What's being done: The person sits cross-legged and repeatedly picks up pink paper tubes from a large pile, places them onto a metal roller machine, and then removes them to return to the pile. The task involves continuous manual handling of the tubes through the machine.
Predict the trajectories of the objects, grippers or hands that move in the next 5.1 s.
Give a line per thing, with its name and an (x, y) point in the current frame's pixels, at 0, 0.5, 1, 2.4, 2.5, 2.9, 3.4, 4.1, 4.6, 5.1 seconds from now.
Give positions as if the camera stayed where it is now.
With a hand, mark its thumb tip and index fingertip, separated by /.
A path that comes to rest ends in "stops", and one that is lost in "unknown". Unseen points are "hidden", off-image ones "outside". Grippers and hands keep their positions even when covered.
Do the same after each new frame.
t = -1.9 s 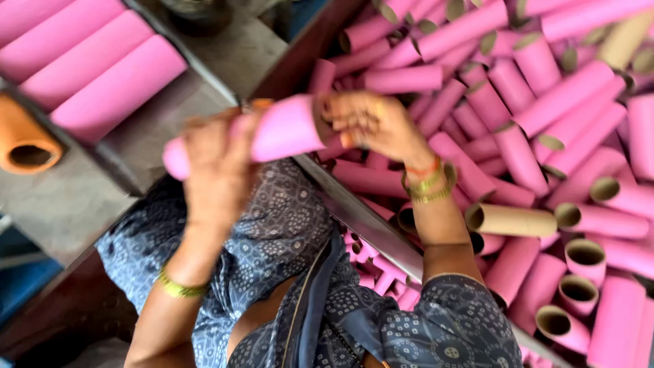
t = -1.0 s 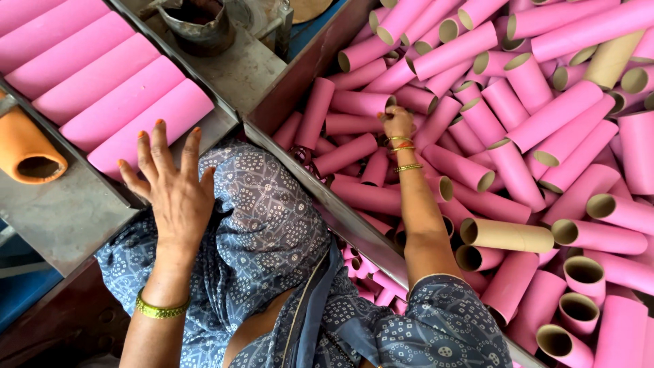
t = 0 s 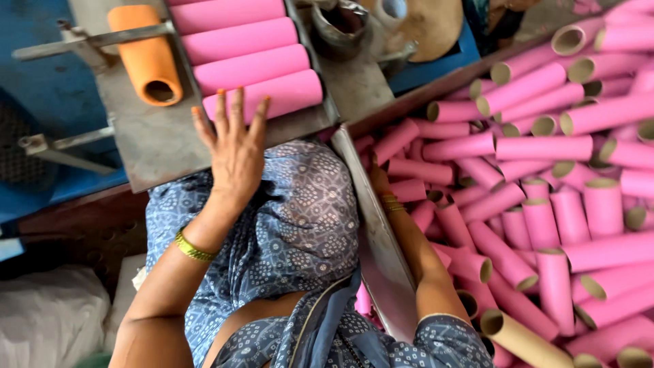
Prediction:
pink paper tube: (263, 96) (326, 30) (326, 30) (326, 30) (326, 30) (326, 30) (326, 30) (326, 30) hidden hidden
pink paper tube: (395, 142) (474, 122) (295, 123) (278, 61) stops
pink paper tube: hidden hidden hidden (410, 146) (398, 153) (367, 147) (265, 86) (238, 39) stops
pink paper tube: hidden hidden hidden hidden hidden hidden (400, 132) (296, 118) (266, 92) (243, 57)
left hand: (249, 132)/(263, 95) (310, 156)/(317, 106) (282, 136)/(303, 105) (358, 173)/(381, 129) (359, 174)/(384, 128) (371, 185)/(365, 128) (257, 122)/(267, 81) (285, 132)/(306, 104) (256, 132)/(258, 109) (257, 143)/(263, 120)
right hand: (363, 162)/(368, 156) (492, 136)/(494, 126) (414, 130)/(415, 108) (433, 180)/(440, 178) (408, 181)/(418, 178) (401, 160)/(413, 143) (403, 161)/(419, 140) (440, 121)/(460, 100) (458, 124)/(485, 116) (452, 135)/(466, 127)

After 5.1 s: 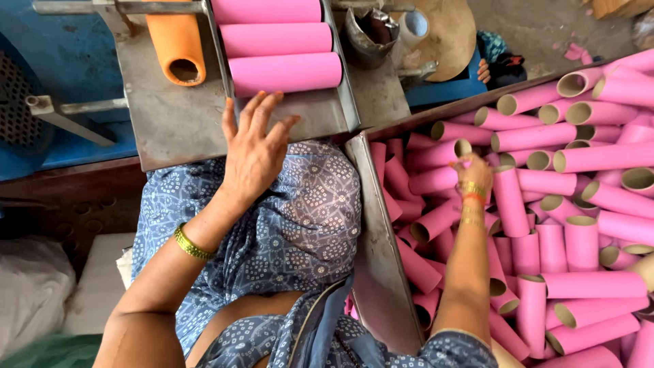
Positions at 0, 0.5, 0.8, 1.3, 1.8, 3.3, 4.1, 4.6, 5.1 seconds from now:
pink paper tube: (439, 155) (444, 186) (299, 123) (296, 70) stops
pink paper tube: hidden (472, 188) (402, 196) (347, 184) (291, 94) (276, 52) stops
pink paper tube: hidden hidden hidden hidden hidden (468, 169) (298, 127) (291, 72) (291, 72)
pink paper tube: hidden hidden hidden hidden hidden hidden hidden (469, 159) (317, 124)
left hand: (284, 138)/(295, 117) (372, 215)/(406, 183) (294, 135)/(327, 102) (355, 206)/(390, 164) (290, 133)/(322, 100) (374, 210)/(379, 140) (286, 143)/(319, 110) (376, 203)/(399, 148) (285, 145)/(305, 122)
right hand: (449, 165)/(463, 161) (483, 213)/(490, 204) (434, 203)/(445, 189) (410, 188)/(413, 172) (373, 195)/(383, 178) (481, 168)/(509, 151) (391, 182)/(398, 166) (472, 178)/(481, 166) (460, 167)/(490, 158)

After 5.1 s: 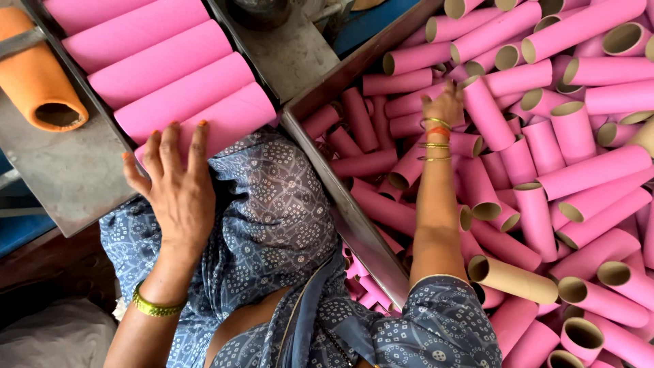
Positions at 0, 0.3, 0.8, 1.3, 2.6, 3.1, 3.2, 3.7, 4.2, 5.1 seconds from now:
pink paper tube: (209, 128) (210, 127) (152, 105) stops
pink paper tube: hidden hidden hidden (312, 195) (111, 145) stops
pink paper tube: hidden hidden hidden (435, 141) (226, 132) (219, 136) (225, 135) (128, 11) stops
pink paper tube: hidden hidden hidden hidden hidden hidden hidden (359, 146) (221, 136) (194, 97)
left hand: (196, 159)/(200, 129) (198, 164)/(193, 129) (208, 174)/(199, 134) (318, 226)/(299, 163) (201, 173)/(214, 124) (203, 172)/(205, 128) (211, 175)/(205, 131) (332, 234)/(321, 151) (195, 175)/(203, 129) (322, 212)/(337, 175)
right hand: (417, 92)/(445, 69) (436, 108)/(464, 87) (405, 117)/(420, 106) (426, 166)/(437, 158) (345, 141)/(346, 125) (330, 158)/(331, 141) (332, 155)/(333, 137) (359, 175)/(354, 128) (344, 172)/(351, 143) (392, 197)/(409, 175)

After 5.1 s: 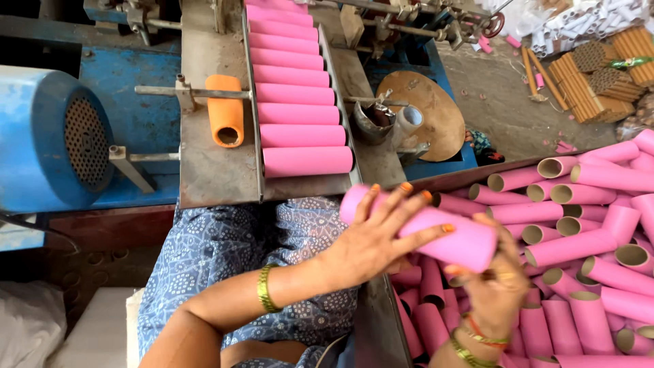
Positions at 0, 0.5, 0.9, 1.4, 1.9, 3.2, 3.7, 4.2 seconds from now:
pink paper tube: (419, 227) (317, 181) (322, 179) (313, 145) stops
pink paper tube: hidden hidden (427, 210) (488, 78) (424, 68) (399, 81) (385, 112) (334, 86)
left hand: (397, 250)/(434, 217) (306, 194)/(333, 165) (315, 195)/(337, 173) (300, 244)/(311, 237) (296, 270)/(300, 263) (295, 263)/(300, 254) (298, 250)/(301, 242) (300, 245)/(298, 242)
right hand: (451, 262)/(466, 253) (377, 234)/(379, 219) (410, 225)/(431, 206) (467, 108)/(540, 100) (393, 98)/(431, 81) (391, 97)/(406, 101) (437, 116)/(439, 107) (358, 158)/(369, 146)

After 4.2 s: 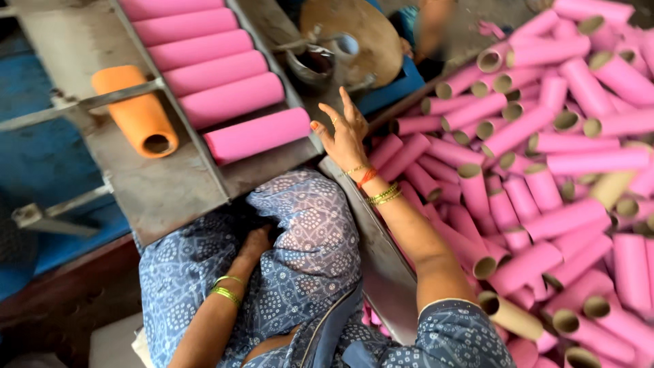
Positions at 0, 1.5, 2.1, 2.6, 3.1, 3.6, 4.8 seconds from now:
pink paper tube: hidden hidden (380, 171) (376, 178) (430, 142) (272, 121) (269, 38)
pink paper tube: hidden hidden hidden hidden (446, 157) (366, 171) (256, 95)
left hand: (282, 227)/(279, 224) (288, 232)/(285, 218) (282, 252)/(280, 243) (276, 256)/(279, 249) (363, 224)/(366, 183) (259, 145)/(273, 102) (260, 169)/(268, 134)
right hand: (313, 126)/(320, 108) (369, 136)/(368, 133) (399, 161)/(408, 154) (389, 178)/(397, 164) (470, 180)/(477, 177) (374, 181)/(379, 174) (337, 201)/(330, 180)

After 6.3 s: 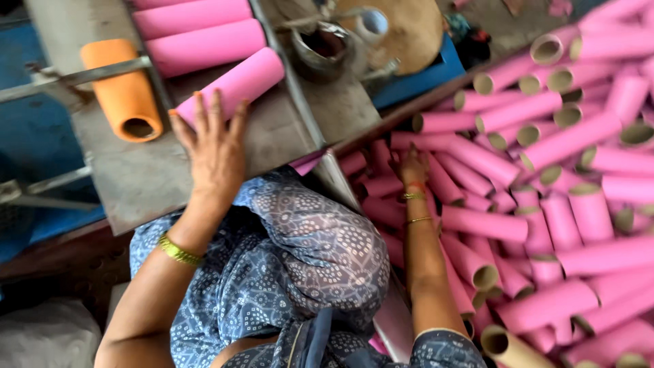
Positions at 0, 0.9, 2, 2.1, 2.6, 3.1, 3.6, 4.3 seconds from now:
pink paper tube: (230, 89) (188, 66) (188, 66) (188, 66) hidden hidden hidden hidden
pink paper tube: hidden (374, 168) (203, 61) stops
pink paper tube: hidden hidden (402, 185) (361, 214) (239, 88) (196, 74) stops
pink paper tube: hidden hidden hidden hidden hidden (415, 177) (252, 129) (211, 84)
left hand: (228, 137)/(241, 99) (361, 212)/(376, 152) (338, 191)/(379, 175) (360, 200)/(399, 191) (238, 141)/(251, 106) (327, 177)/(371, 165) (249, 148)/(268, 108) (285, 178)/(296, 143)
right hand: (388, 161)/(416, 143) (427, 171)/(442, 152) (414, 185)/(422, 149) (405, 197)/(405, 162) (362, 228)/(360, 211) (426, 195)/(418, 161) (371, 149)/(383, 132) (353, 163)/(363, 156)

